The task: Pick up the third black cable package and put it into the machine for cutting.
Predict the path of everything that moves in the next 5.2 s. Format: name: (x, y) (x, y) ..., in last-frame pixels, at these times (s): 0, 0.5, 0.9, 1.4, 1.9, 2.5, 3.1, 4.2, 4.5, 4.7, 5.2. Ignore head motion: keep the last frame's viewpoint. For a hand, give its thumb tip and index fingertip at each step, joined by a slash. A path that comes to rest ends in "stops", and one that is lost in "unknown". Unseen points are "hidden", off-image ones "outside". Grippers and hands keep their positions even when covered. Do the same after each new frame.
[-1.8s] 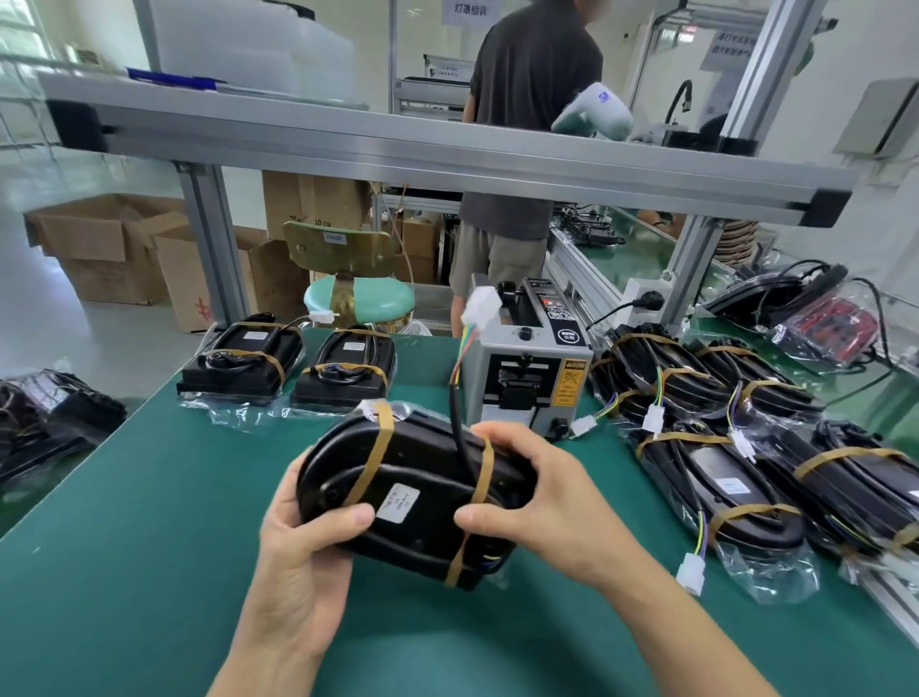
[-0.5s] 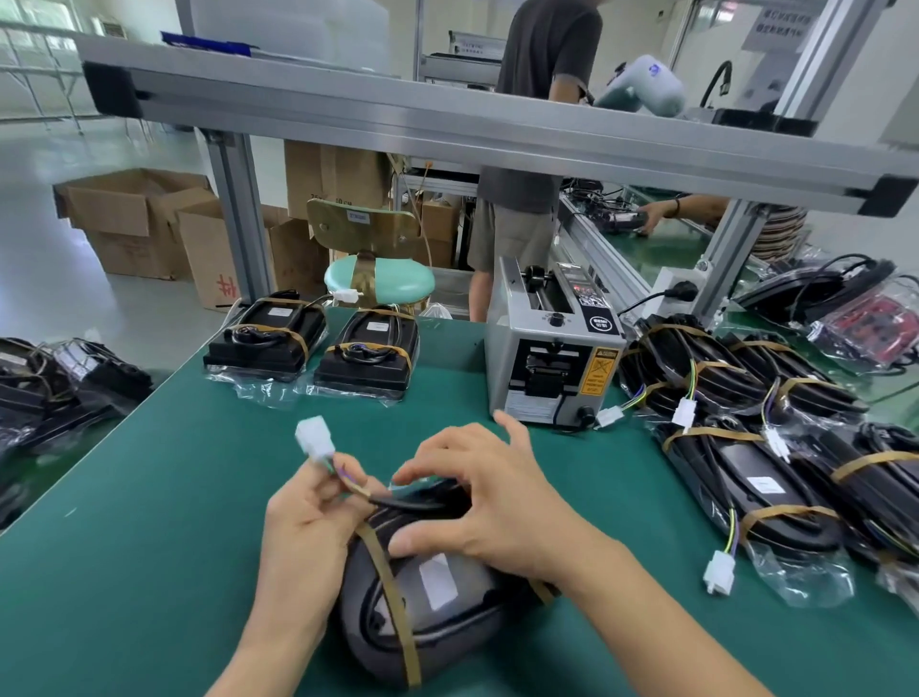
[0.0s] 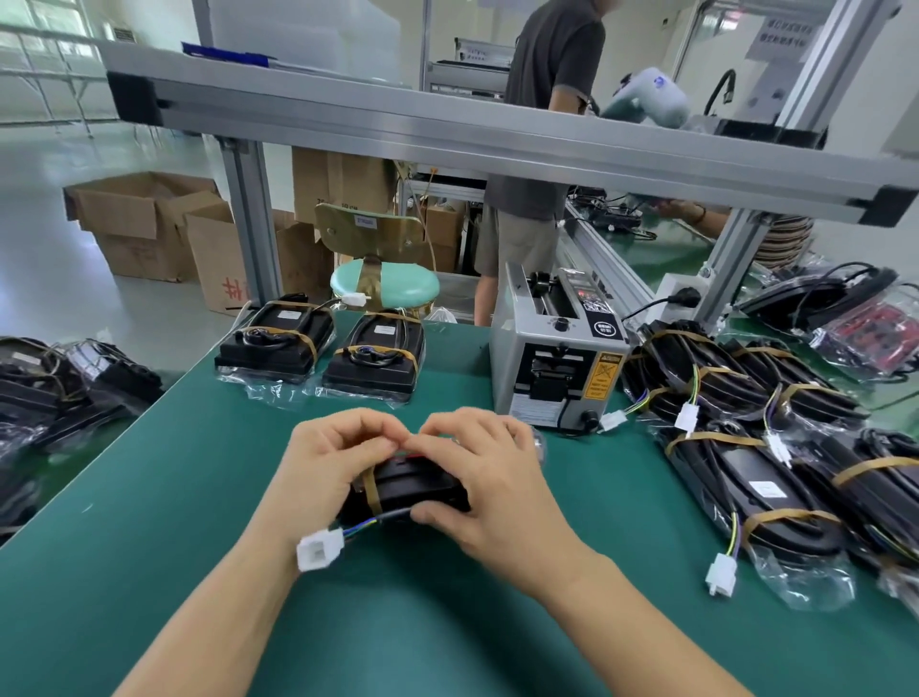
black cable package with rubber bands: (409, 481) (418, 482) (456, 483) (458, 485) (459, 487) (465, 486) (463, 486) (448, 495) stops
left hand: (394, 444)/(409, 442) (415, 529)/(419, 437) (428, 533)/(422, 457) (425, 539)/(423, 465) (430, 537)/(427, 468) (440, 536)/(435, 472) (439, 535)/(435, 467) (454, 541)/(447, 470) stops
right hand: (414, 508)/(402, 443) (407, 502)/(400, 435) (567, 376)/(558, 375) (559, 367)/(563, 372) (582, 373)/(597, 386) (563, 372)/(564, 371) (560, 366)/(569, 372) (449, 486)/(444, 508) (450, 486)/(441, 510) (445, 488)/(442, 517) (442, 489)/(446, 521)

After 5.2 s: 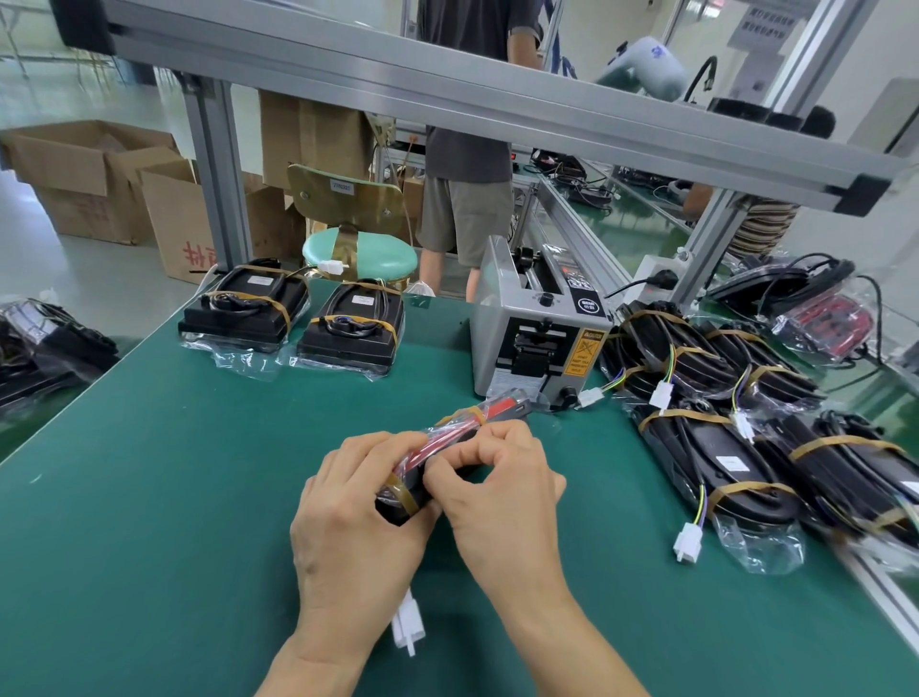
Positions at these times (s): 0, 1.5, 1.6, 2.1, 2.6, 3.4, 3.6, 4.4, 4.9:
black cable package with rubber bands: (431, 461) (442, 445) (440, 444) (429, 434) (434, 432) (435, 437) (434, 438) (433, 446) (433, 448)
small black tape piece: hidden hidden (418, 506) (492, 462) (543, 431) stops
left hand: (434, 505)/(432, 443) (427, 496)/(422, 427) (424, 496)/(421, 426) (418, 479)/(403, 416) (421, 478)/(411, 414) (433, 496)/(419, 430) (441, 500)/(418, 430) (452, 493)/(431, 431) (449, 489)/(429, 430)
right hand: (427, 460)/(431, 491) (451, 477)/(454, 501) (439, 488)/(444, 514) (573, 447)/(578, 447) (608, 394)/(610, 418) (546, 338)/(548, 345) (538, 340)/(546, 346) (436, 445)/(434, 452) (427, 443)/(426, 448)

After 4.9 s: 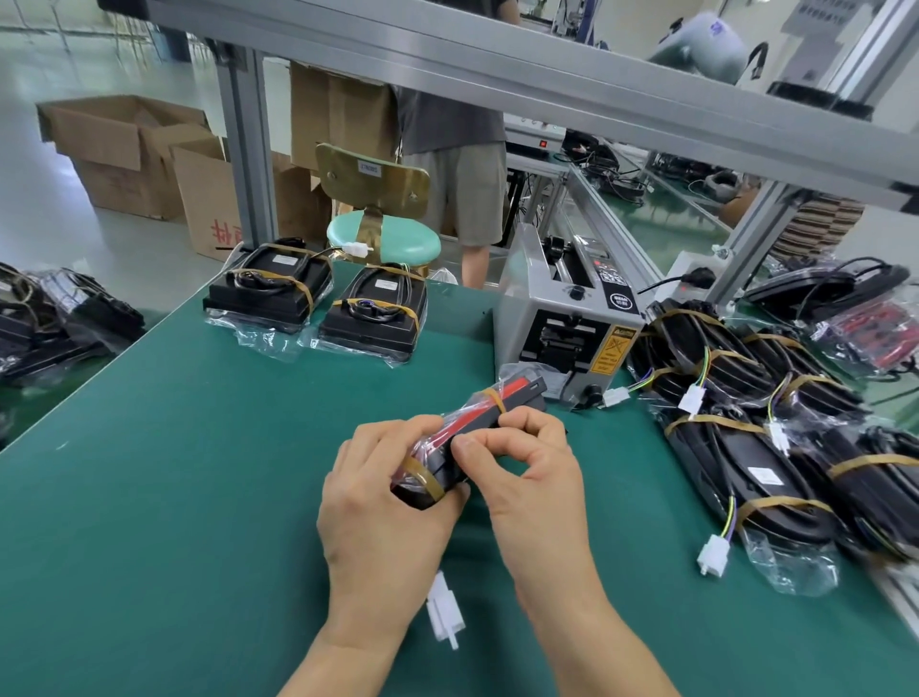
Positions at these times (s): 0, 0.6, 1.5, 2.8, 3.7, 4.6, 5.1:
black cable package with rubber bands: (454, 441) (454, 439) (458, 438) (423, 440) (469, 449) stops
left hand: (467, 484)/(451, 422) (469, 487)/(449, 422) (459, 483)/(453, 426) (386, 487)/(403, 406) (502, 467)/(496, 409) (508, 461)/(492, 409) (509, 463)/(490, 411)
right hand: (448, 436)/(447, 441) (453, 436)/(450, 448) (449, 444)/(448, 459) (513, 394)/(500, 386) (574, 330)/(581, 342) (528, 421)/(528, 438) (525, 428)/(520, 441)

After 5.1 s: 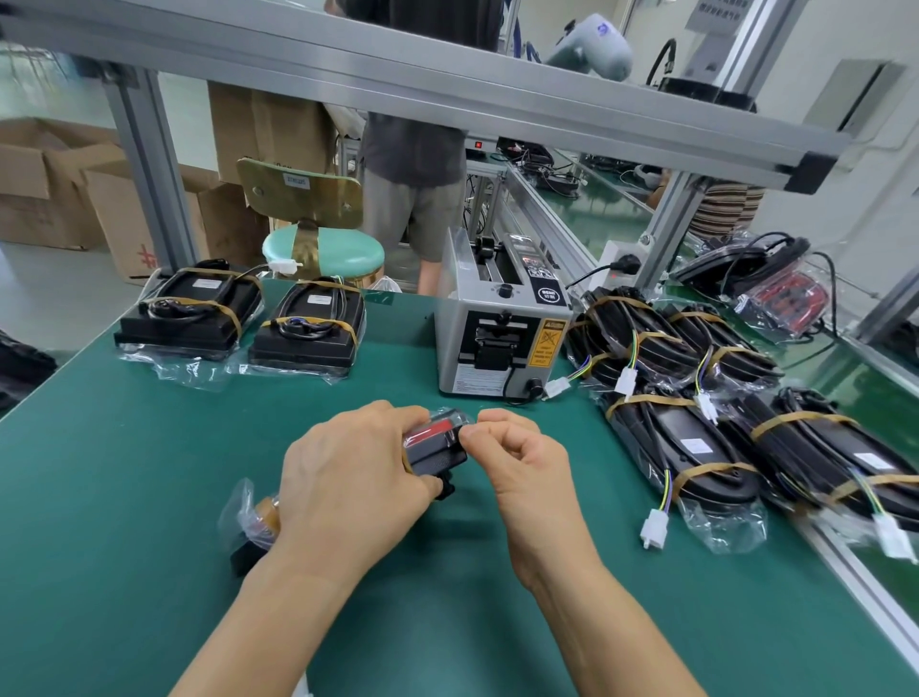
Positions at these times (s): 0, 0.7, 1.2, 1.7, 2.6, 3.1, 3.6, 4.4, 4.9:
black cable package with rubber bands: (409, 463) (409, 462) (408, 461) (410, 460) (411, 459) (410, 456) (410, 453) (383, 463) (354, 480)
left hand: (445, 468)/(422, 418) (444, 469)/(424, 420) (445, 470)/(425, 420) (445, 468)/(424, 423) (443, 471)/(427, 425) (440, 468)/(424, 421) (435, 463)/(422, 416) (337, 493)/(346, 393) (367, 561)/(380, 395)
right hand: (458, 432)/(452, 445) (460, 434)/(451, 452) (457, 433)/(450, 451) (459, 433)/(457, 460) (470, 425)/(470, 421) (464, 418)/(455, 426) (445, 415)/(455, 422) (419, 495)/(418, 366) (416, 495)/(382, 400)

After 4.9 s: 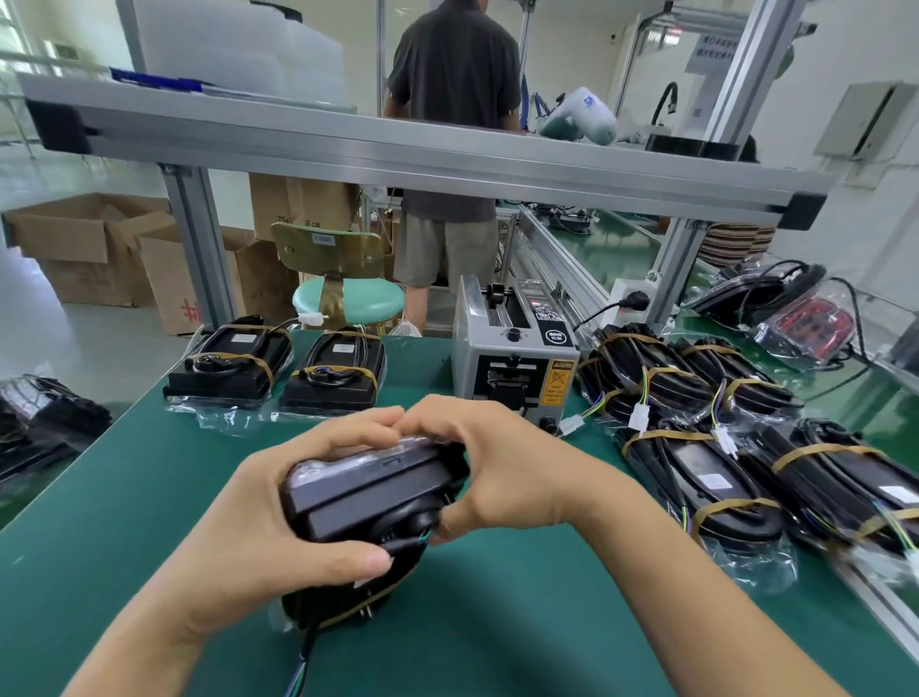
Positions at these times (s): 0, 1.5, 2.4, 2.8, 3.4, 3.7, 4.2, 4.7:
black cable package with rubber bands: (370, 520) (414, 454) (423, 465) (424, 465) (424, 465) (420, 465) (421, 464) (413, 460)
left hand: (381, 595)/(393, 442) (445, 510)/(422, 416) (457, 516)/(432, 424) (455, 518)/(432, 426) (459, 517)/(433, 425) (456, 514)/(432, 424) (458, 516)/(434, 424) (446, 514)/(421, 420)
right hand: (429, 534)/(396, 445) (464, 412)/(457, 421) (446, 440)/(450, 451) (448, 442)/(448, 451) (445, 442)/(448, 453) (446, 438)/(444, 450) (447, 446)/(465, 412) (418, 464)/(446, 393)

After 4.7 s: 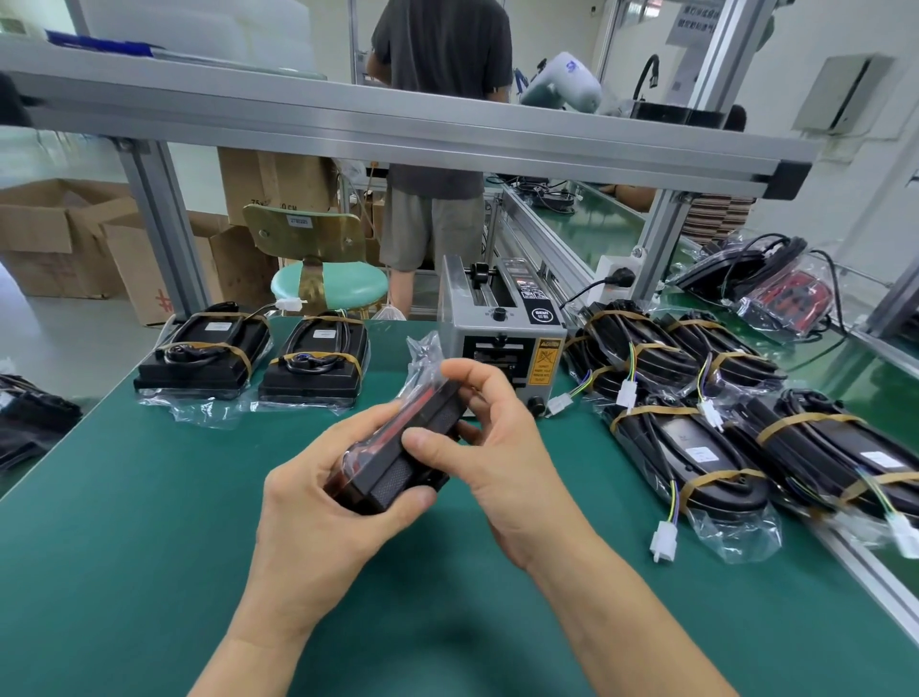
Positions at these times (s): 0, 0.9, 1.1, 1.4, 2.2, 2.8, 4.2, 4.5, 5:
black cable package with rubber bands: (398, 446) (373, 490) (403, 449) (378, 489) (377, 480) (370, 482) (364, 491) stops
left hand: (434, 500)/(404, 404) (311, 499)/(339, 430) (321, 530)/(268, 404) (360, 552)/(336, 436) (371, 549)/(345, 474) (371, 542)/(339, 469) (387, 531)/(347, 471) stops
right hand: (403, 450)/(430, 376) (407, 545)/(404, 449) (437, 491)/(425, 419) (416, 499)/(390, 448) (506, 354)/(506, 359) (486, 354)/(489, 360) (350, 497)/(349, 512) stops

